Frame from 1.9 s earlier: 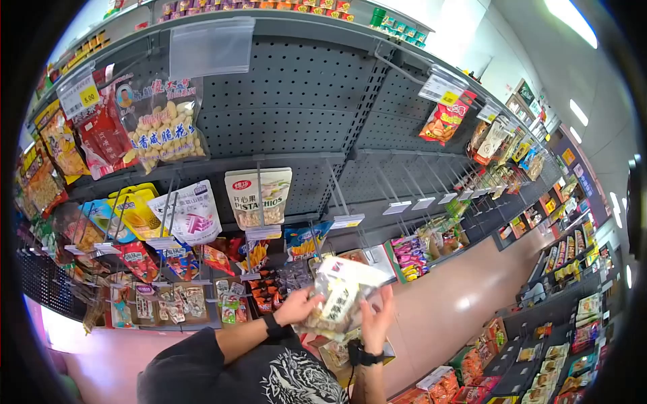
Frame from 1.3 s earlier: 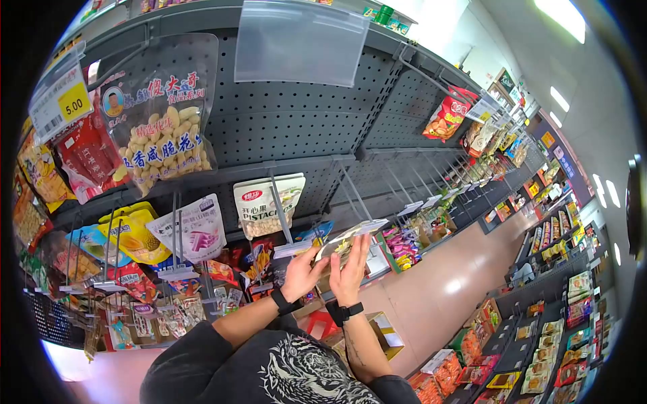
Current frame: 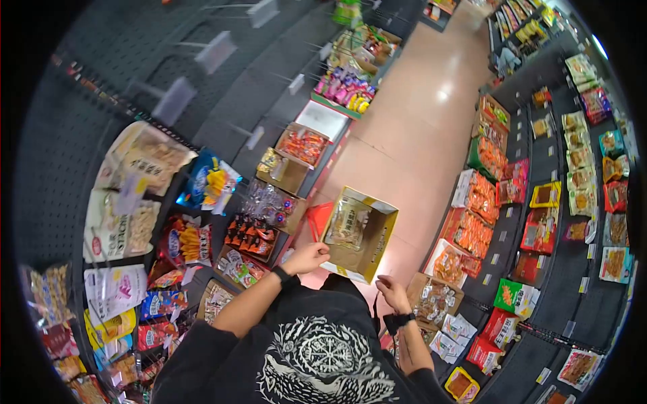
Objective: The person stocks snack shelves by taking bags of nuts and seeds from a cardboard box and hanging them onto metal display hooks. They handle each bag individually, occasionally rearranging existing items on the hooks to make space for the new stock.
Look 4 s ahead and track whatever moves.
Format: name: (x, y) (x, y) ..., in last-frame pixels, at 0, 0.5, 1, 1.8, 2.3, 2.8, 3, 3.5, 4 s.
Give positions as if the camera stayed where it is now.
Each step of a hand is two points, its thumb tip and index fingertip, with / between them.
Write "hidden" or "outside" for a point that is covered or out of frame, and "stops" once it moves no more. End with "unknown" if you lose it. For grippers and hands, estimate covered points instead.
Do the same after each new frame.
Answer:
cream bag of dried tangerine peel: (349, 222) (346, 220) (346, 223) (255, 224) (194, 219) (184, 188) (187, 186) (181, 181) (140, 160)
left hand: (328, 258)/(326, 250) (363, 233)/(364, 232) (354, 257)/(353, 252) (266, 284)/(258, 268) (177, 255)/(173, 238) (163, 238)/(153, 219) (167, 237)/(158, 216) (164, 235)/(154, 214) (142, 207)/(131, 190)
right hand: (377, 283)/(378, 278) (391, 321)/(391, 315) (390, 317)/(391, 311) (285, 231)/(278, 217) (189, 239)/(181, 206) (164, 229)/(159, 194) (163, 234)/(157, 196) (148, 228)/(136, 193) (123, 201)/(108, 173)

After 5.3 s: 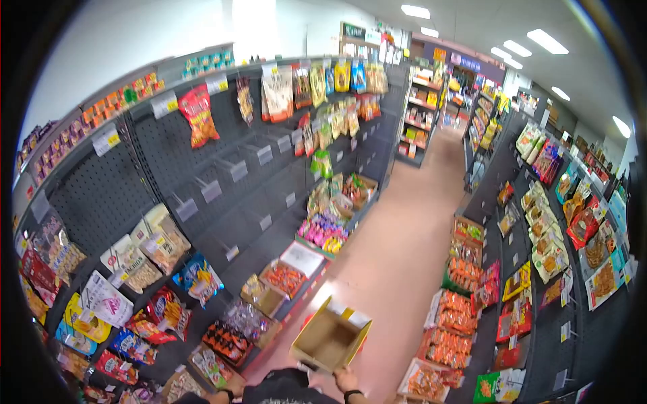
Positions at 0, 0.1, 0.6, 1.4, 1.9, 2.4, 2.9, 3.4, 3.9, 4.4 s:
yellow cardboard box: (332, 338) (350, 338) (390, 358) (411, 317) (438, 281) (421, 205) (405, 181) (403, 187) (406, 182) (399, 183)
left hand: (249, 378)/(248, 375) (255, 388)/(252, 385) (309, 314)/(306, 315) (294, 319)/(291, 323) (349, 254)/(349, 259) (359, 250)/(358, 253) (363, 217)/(361, 219) (362, 203)/(360, 206) (357, 207)/(359, 212) (335, 168)/(336, 171)
right hand: (335, 374)/(334, 373) (348, 380)/(347, 379) (381, 369)/(382, 373) (386, 338)/(390, 338) (427, 290)/(429, 290) (427, 218)/(428, 218) (412, 194)/(414, 194) (401, 198)/(401, 200) (390, 191)/(390, 196) (388, 202)/(387, 200)

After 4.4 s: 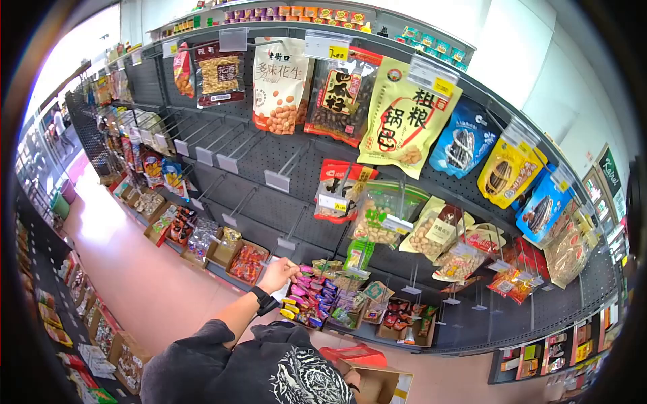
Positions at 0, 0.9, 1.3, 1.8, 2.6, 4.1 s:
red and white sunflower seed bag: (341, 191) (341, 191) (339, 193) (323, 218) (308, 243) (376, 379)
left hand: (296, 268)/(295, 271) (310, 194)/(310, 193) (324, 202)/(323, 199) (298, 210)/(299, 215) (292, 251)/(300, 244) (349, 342)/(351, 336)
right hand: (342, 373)/(351, 370) (334, 297)/(340, 293) (323, 295)/(329, 289) (325, 290)/(328, 285) (305, 266)/(316, 256) (378, 385)/(379, 386)

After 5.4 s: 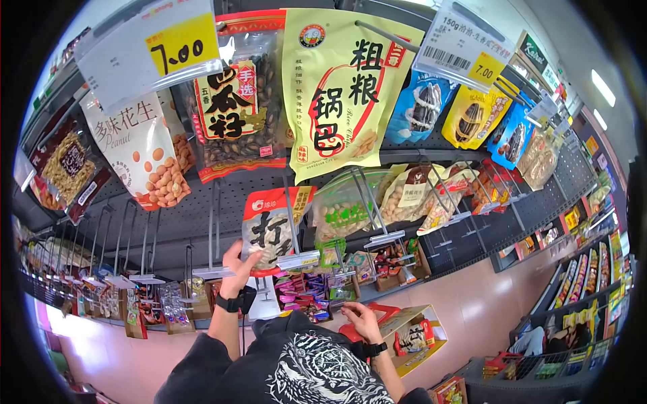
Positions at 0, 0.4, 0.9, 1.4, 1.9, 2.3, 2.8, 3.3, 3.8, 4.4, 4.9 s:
red and white sunflower seed bag: (273, 229) (286, 269) (342, 312) (440, 332) (426, 335) (413, 338) stops
left hand: (259, 254)/(256, 246) (258, 285)/(264, 277) (309, 319)/(315, 309) (413, 334)/(413, 326) (436, 333)/(439, 323) (312, 276)/(309, 253) (313, 270)/(296, 244) (300, 271)/(301, 258) (302, 264)/(312, 257) (264, 266)/(307, 252) (272, 260)/(310, 251)
right hand: (345, 310)/(344, 306) (338, 320)/(337, 313) (370, 331)/(368, 325) (432, 342)/(432, 335) (425, 340)/(424, 341) (413, 343)/(413, 344) (411, 344)/(411, 346) (412, 347)/(414, 347) (410, 348)/(409, 351) stops

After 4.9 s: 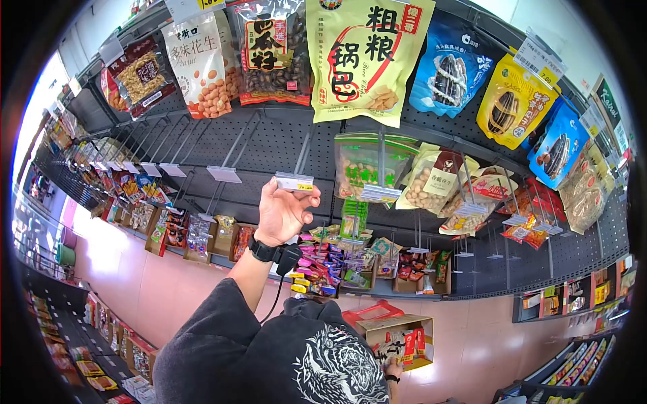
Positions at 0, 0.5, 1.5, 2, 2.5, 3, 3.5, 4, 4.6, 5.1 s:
red and white sunflower seed bag: (406, 343) (406, 343) (406, 343) (406, 343) (406, 343) (406, 343) (406, 343) (413, 343) (394, 345) (399, 323)
red and white sunflower seed bag: (400, 345) (418, 337) (304, 215) (306, 202) (304, 200) (308, 156) (314, 153) stops
left hand: (271, 176)/(307, 182) (323, 222)/(336, 235) (280, 216)/(285, 209) (280, 209)/(285, 201) (278, 205)/(285, 198) (294, 156)/(296, 156) (325, 255)/(327, 255) (342, 327)/(340, 322) (354, 336)/(353, 332) (373, 328)/(393, 309)
right hand: (395, 354)/(389, 360) (418, 348)/(423, 344) (285, 229)/(302, 204) (282, 211)/(293, 195) (281, 211)/(288, 189) (339, 266)/(345, 258) (389, 349)/(396, 347) (399, 330)/(401, 325) (402, 338)/(400, 338) (399, 332)/(398, 326)

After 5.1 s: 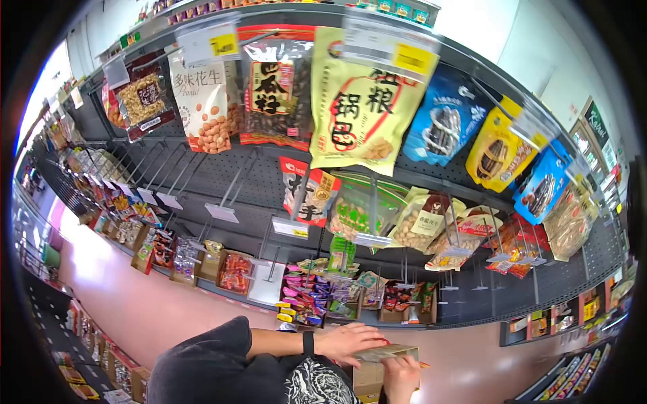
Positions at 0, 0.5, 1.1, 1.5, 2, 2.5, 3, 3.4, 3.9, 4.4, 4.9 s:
red and white sunflower seed bag: (386, 355) (303, 259) (295, 247) (298, 236) (297, 235) (299, 202) (305, 194) stops
green and clear peanut bags: (364, 210) (364, 210) (364, 210) (364, 210) (364, 210) (364, 210) (364, 216) (357, 228) (355, 265) (352, 266) (351, 270)
left hand: (361, 359)/(380, 343) (289, 266)/(296, 259) (280, 254)/(288, 244) (281, 242)/(286, 235) (278, 243)/(287, 234) (289, 202)/(291, 194) (280, 227)/(277, 212) (289, 251)/(296, 236) (307, 242)/(313, 218) (329, 243)/(336, 219) (323, 248)/(327, 243)
right hand: (386, 363)/(385, 358) (285, 279)/(301, 255) (286, 252)/(297, 237) (285, 242)/(295, 233) (283, 244)/(292, 233) (311, 233)/(318, 219) (371, 217)/(405, 208) (374, 231)/(375, 231) (377, 269)/(378, 267) (372, 271)/(371, 268) (376, 269)/(377, 266)

